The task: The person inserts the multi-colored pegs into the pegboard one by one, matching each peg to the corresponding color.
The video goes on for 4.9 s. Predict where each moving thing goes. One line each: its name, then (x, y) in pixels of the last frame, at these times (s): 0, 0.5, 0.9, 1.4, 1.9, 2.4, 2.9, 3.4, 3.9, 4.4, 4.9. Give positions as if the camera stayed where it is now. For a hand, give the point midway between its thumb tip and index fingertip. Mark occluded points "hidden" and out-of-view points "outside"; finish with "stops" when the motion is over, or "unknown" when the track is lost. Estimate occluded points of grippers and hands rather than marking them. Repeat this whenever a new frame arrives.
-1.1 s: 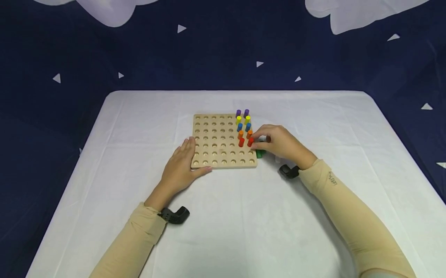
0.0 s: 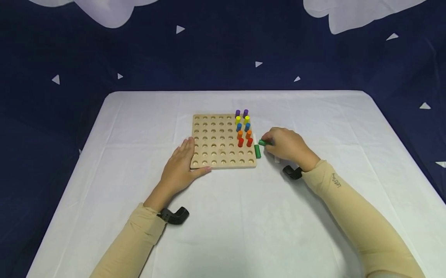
green peg: (263, 143) (264, 138) (260, 133) (249, 144) (243, 148) stops
right hand: (265, 144) (264, 141) (261, 138) (248, 147) (242, 153) (242, 154) (242, 155) (259, 148) (259, 151) (263, 151) (264, 149)

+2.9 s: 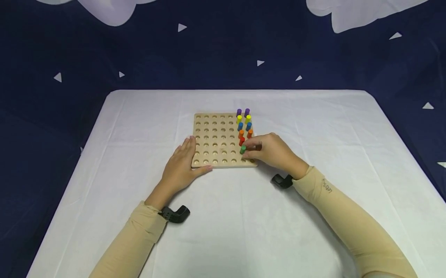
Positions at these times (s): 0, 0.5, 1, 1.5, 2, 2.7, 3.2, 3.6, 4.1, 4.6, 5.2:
right hand: (243, 154) (260, 147) (260, 150) (265, 151) (265, 148) (254, 150) (253, 153) (261, 141) stops

